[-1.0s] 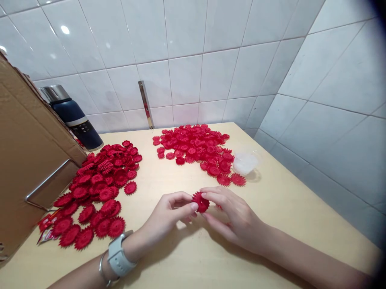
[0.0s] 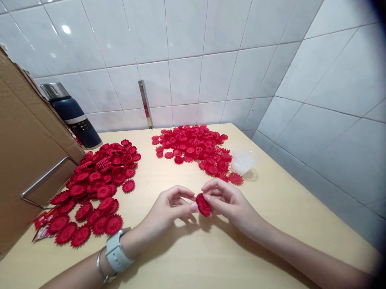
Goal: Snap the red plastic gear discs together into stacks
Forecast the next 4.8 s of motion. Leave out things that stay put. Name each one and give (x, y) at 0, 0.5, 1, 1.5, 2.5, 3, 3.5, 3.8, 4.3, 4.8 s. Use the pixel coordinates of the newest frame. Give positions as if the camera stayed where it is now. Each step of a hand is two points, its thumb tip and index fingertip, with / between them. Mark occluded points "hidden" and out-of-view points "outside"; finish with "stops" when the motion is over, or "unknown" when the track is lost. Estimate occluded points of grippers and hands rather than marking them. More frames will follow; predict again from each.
red spiky gear disc: (203, 205) (196, 202) (186, 194) (184, 198) (196, 132) (191, 144) (181, 147) (190, 143) (193, 142) (187, 143)
left hand: (199, 207)/(197, 199) (203, 210)/(203, 199) (194, 200)/(189, 192) (195, 199)/(191, 199) (187, 116)/(191, 109) (187, 134)/(180, 112) (170, 119)/(174, 108) (176, 119)/(185, 110) (185, 121)/(189, 107) (174, 120)/(177, 108)
right hand: (203, 194)/(204, 194) (202, 196)/(202, 194) (204, 193)/(204, 191) (204, 193)/(205, 191) (200, 109)/(184, 110) (194, 113)/(183, 107) (181, 120)/(178, 110) (194, 114)/(191, 108) (193, 115)/(187, 107) (191, 115)/(181, 103)

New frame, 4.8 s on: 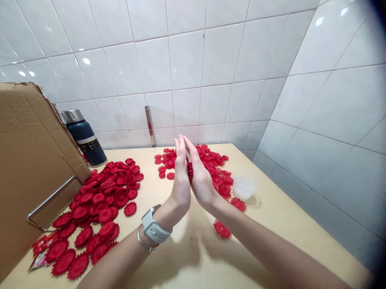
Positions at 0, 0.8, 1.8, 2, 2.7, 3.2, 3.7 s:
red spiky gear disc: (190, 171) hidden hidden hidden (210, 183) (215, 183) (213, 184)
left hand: (177, 150)/(181, 137) (187, 141)/(186, 131) (202, 151)/(202, 142) (195, 151)/(206, 145) (204, 167)/(213, 168) (209, 168)/(219, 169) (209, 168)/(218, 169)
right hand: (193, 148)/(184, 134) (194, 144)/(179, 141) (209, 143)/(198, 138) (198, 145)/(194, 138) (235, 162)/(231, 176) (222, 176)/(209, 164) (217, 175)/(207, 179)

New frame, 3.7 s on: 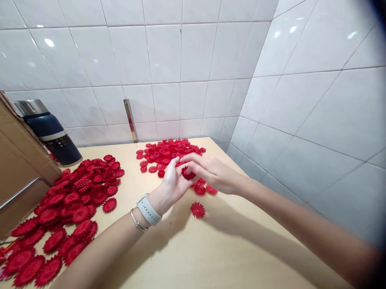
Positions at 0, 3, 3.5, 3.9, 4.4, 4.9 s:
red spiky gear disc: (188, 173) hidden hidden hidden (187, 167) (173, 174)
left hand: (185, 159)/(192, 159) (174, 143)/(185, 132) (178, 147)/(187, 140) (184, 148)/(191, 141) (183, 163)/(185, 152) (171, 168)/(173, 167)
right hand: (190, 163)/(182, 168) (177, 130)/(163, 131) (183, 129)/(172, 132) (189, 128)/(171, 136) (181, 134)/(176, 143) (176, 140)/(176, 139)

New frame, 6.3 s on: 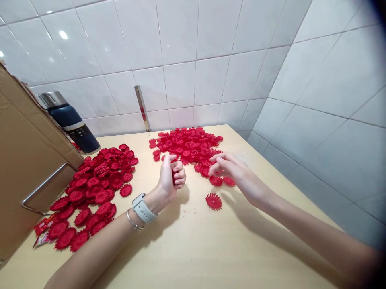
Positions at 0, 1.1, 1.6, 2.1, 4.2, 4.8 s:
red spiky gear disc: (175, 170) (192, 200) (189, 191) (196, 142) (191, 137) (198, 198)
left hand: (176, 157)/(173, 171) (198, 208)/(191, 194) (195, 195)/(193, 183) unknown
right hand: (215, 157)/(214, 166) (196, 198)/(198, 207) (200, 177)/(196, 180) (196, 116)/(188, 113) (186, 123)/(183, 114) (193, 185)/(188, 171)

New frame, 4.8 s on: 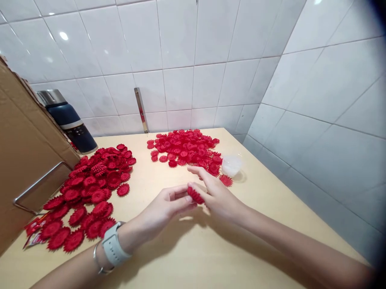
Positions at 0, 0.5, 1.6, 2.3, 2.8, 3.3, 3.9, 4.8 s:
red spiky gear disc: (195, 195) (187, 205) (188, 216) (188, 218) (189, 218) (189, 218) (187, 216) (182, 207)
left hand: (200, 201)/(211, 192) (193, 216)/(186, 195) (193, 229)/(189, 212) (193, 231)/(191, 211) (193, 232)/(191, 210) (194, 233)/(191, 213) (181, 221)/(187, 219) (169, 204)/(174, 204)
right hand: (191, 183)/(186, 170) (191, 203)/(192, 209) (190, 220)/(193, 226) (190, 223)/(192, 228) (190, 225)/(192, 229) (190, 224)/(193, 232) (194, 224)/(192, 231) (195, 220)/(200, 227)

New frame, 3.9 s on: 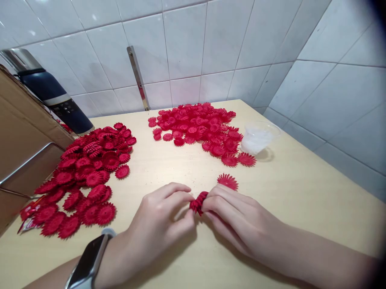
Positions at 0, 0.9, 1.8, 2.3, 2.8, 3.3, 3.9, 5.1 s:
red spiky gear disc: (199, 203) (192, 192) (201, 187) (199, 193) (204, 185) (208, 180) (207, 181) hidden
left hand: (190, 209)/(199, 206) (175, 188)/(182, 188) (192, 193)/(201, 196) (180, 185)/(181, 192) (186, 175)/(188, 179) (186, 171)/(187, 178) (198, 184)/(197, 196) (181, 184)/(183, 192)
right hand: (209, 213)/(206, 221) (210, 208)/(216, 216) (196, 204)/(208, 195) (213, 203)/(219, 213) (226, 199)/(226, 213) (225, 187)/(241, 209) (215, 185)/(220, 197) (229, 179)/(219, 193)

